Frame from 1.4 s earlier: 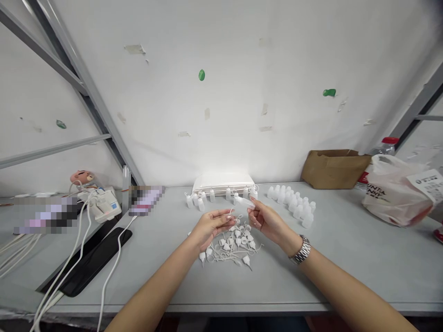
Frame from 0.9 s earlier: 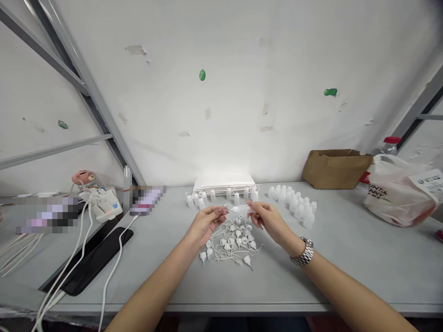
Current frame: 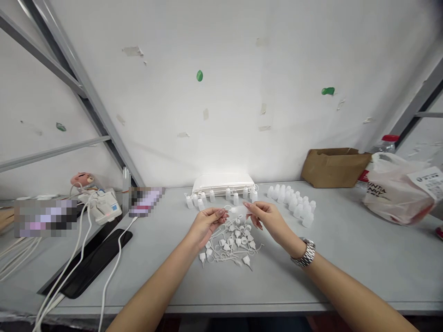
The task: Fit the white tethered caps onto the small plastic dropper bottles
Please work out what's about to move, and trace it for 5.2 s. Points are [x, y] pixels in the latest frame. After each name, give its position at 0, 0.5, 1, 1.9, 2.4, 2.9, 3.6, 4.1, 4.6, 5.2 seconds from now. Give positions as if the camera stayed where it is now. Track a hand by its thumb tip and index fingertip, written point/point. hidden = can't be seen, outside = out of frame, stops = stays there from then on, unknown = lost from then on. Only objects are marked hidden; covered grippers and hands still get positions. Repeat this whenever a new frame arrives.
small translucent dropper bottle: [239, 210] [240, 210] [240, 210] [239, 210] [239, 209] [238, 212] [236, 216] [238, 209] [237, 213] [266, 192]
white tethered cap: [232, 210] [232, 210] [232, 210] [232, 210] [232, 209] [231, 212] [229, 215] [230, 208] [230, 213] [269, 186]
right hand: [246, 203]/[256, 220] [248, 201]/[257, 220] [248, 203]/[257, 220] [247, 203]/[254, 220] [247, 202]/[254, 218] [246, 205]/[252, 220] [241, 209]/[249, 222] [246, 203]/[249, 219] [243, 207]/[247, 220] [261, 194]/[264, 197]

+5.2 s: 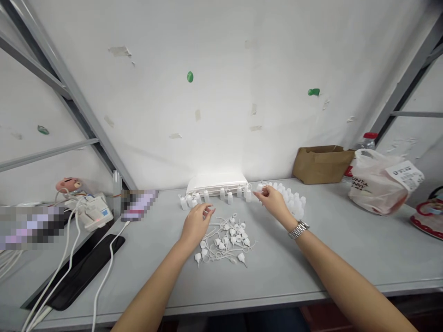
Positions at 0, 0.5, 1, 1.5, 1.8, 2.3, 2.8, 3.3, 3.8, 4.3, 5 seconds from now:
small translucent dropper bottle: hidden hidden hidden [268, 200] [257, 207] [245, 204] [238, 209] [234, 213] [231, 212] stops
white tethered cap: [261, 184] [254, 190] stops
white cap tether: hidden hidden hidden hidden hidden [232, 216] [225, 216] [227, 213] [226, 210] stops
left hand: [213, 210]/[215, 207] [216, 214]/[219, 212] [217, 214]/[219, 215] [221, 224]/[221, 224] [220, 229]/[218, 228] [230, 220]/[235, 214] [224, 216]/[225, 219] [227, 214]/[231, 210] [226, 207]/[229, 208] stops
right hand: [254, 192]/[258, 195] [259, 197]/[261, 194] [274, 190]/[276, 189] [269, 193]/[271, 197] [255, 202]/[259, 206] [243, 207]/[247, 211] [238, 213]/[240, 212] [233, 217]/[237, 218] [231, 218]/[231, 214] [229, 218]/[229, 222] [231, 210]/[232, 224]

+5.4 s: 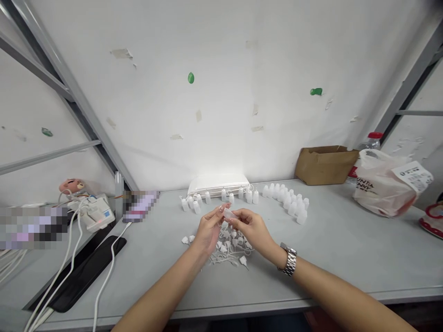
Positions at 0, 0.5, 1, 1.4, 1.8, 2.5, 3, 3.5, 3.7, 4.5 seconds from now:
small translucent dropper bottle: [229, 214] [228, 213] [231, 214] [227, 211] [227, 215] [226, 212] [238, 198] [236, 201] [236, 200] [235, 205]
white cap tether: [224, 209] [224, 208] [226, 209] [222, 206] [224, 209] [220, 207] [234, 194] [232, 197] [231, 197] [230, 202]
left hand: [224, 208]/[229, 207] [223, 207]/[227, 204] [225, 208]/[232, 210] [218, 203]/[228, 206] [223, 207]/[229, 205] [219, 203]/[226, 206] [223, 223]/[223, 221] [231, 235]/[232, 230] [231, 230]/[233, 228] [226, 225]/[226, 223]
right hand: [229, 218]/[230, 220] [228, 220]/[229, 214] [236, 212]/[236, 220] [232, 213]/[229, 217] [232, 215]/[234, 225] [231, 214]/[228, 220] [245, 200]/[242, 207] [243, 202]/[240, 209] [243, 203]/[240, 208] [240, 205]/[239, 210]

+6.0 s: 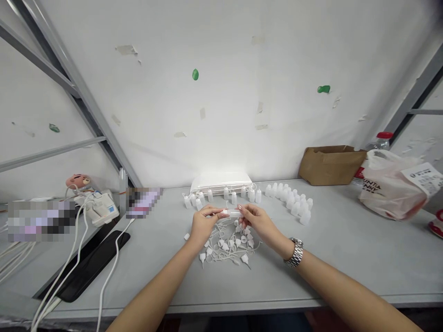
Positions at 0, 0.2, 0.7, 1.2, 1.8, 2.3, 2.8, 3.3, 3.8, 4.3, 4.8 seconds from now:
small translucent dropper bottle: [234, 213] [235, 213] [234, 213] [234, 214] [235, 216] [241, 200] [238, 210] [235, 211] [235, 211] [232, 218] [238, 206]
white cap tether: hidden hidden hidden hidden hidden [232, 210] [226, 210] [226, 213] [226, 212] [226, 219] [227, 209]
white nozzle cap: [225, 213] [226, 214] [225, 213] [226, 214] [227, 216] [234, 195] [232, 206] [230, 211] [230, 210] [227, 218] [233, 205]
right hand: [240, 206]/[239, 216] [240, 205]/[243, 222] [238, 208]/[239, 224] [239, 206]/[241, 225] [238, 209]/[241, 225] [247, 199]/[250, 211] [244, 203]/[243, 209] [242, 208]/[240, 208] [242, 208]/[240, 209] [237, 216]/[236, 217] [246, 202]/[246, 210]

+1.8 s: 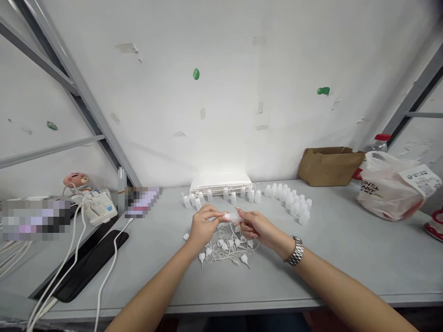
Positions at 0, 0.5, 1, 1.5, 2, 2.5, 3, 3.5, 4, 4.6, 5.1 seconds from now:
small translucent dropper bottle: [234, 216] [240, 200] [236, 210] [233, 211] [233, 211] [230, 219] [238, 206] [236, 212] [264, 200] stops
white cap tether: hidden [231, 210] [226, 210] [225, 212] [225, 212] [225, 219] [227, 209] [228, 213] hidden hidden hidden
white nozzle cap: [226, 216] [233, 195] [229, 206] [227, 211] [227, 210] [225, 218] [232, 205] [232, 209] [266, 194] stops
left hand: [226, 216]/[228, 214] [225, 208]/[232, 212] [222, 208]/[220, 206] [221, 213]/[220, 210] [222, 213]/[221, 211] [222, 220]/[227, 211] [222, 212]/[226, 211] [225, 213]/[227, 216] [223, 215]/[224, 211] [224, 216]/[226, 213] [232, 225]/[232, 224]
right hand: [238, 208]/[240, 225] [247, 198]/[250, 211] [244, 203]/[243, 208] [242, 208]/[240, 208] [241, 208]/[239, 209] [236, 216]/[236, 217] [246, 202]/[246, 209] [239, 214]/[239, 211] [265, 203]/[266, 203] [292, 193]/[297, 195] [291, 197]/[294, 198]

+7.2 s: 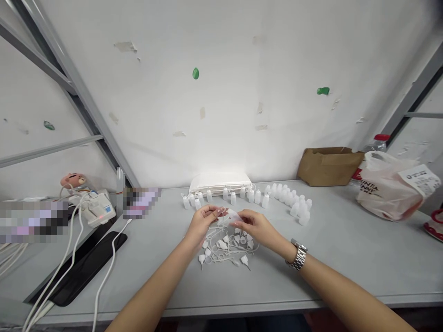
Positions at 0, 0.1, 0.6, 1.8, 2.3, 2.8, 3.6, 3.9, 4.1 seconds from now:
left hand: [224, 208]/[223, 211] [225, 210]/[224, 212] [228, 213]/[225, 208] [223, 208]/[229, 208] [224, 207]/[233, 210] [226, 210]/[232, 208] [229, 210]/[235, 206] [225, 208]/[231, 207] [220, 206]/[225, 206]
right hand: [233, 222]/[236, 227] [232, 223]/[236, 228] [232, 225]/[234, 225] [231, 222]/[230, 217] [234, 219]/[233, 229] [234, 215]/[235, 227] [234, 211]/[236, 226] [235, 210]/[231, 230] [228, 220]/[226, 218]

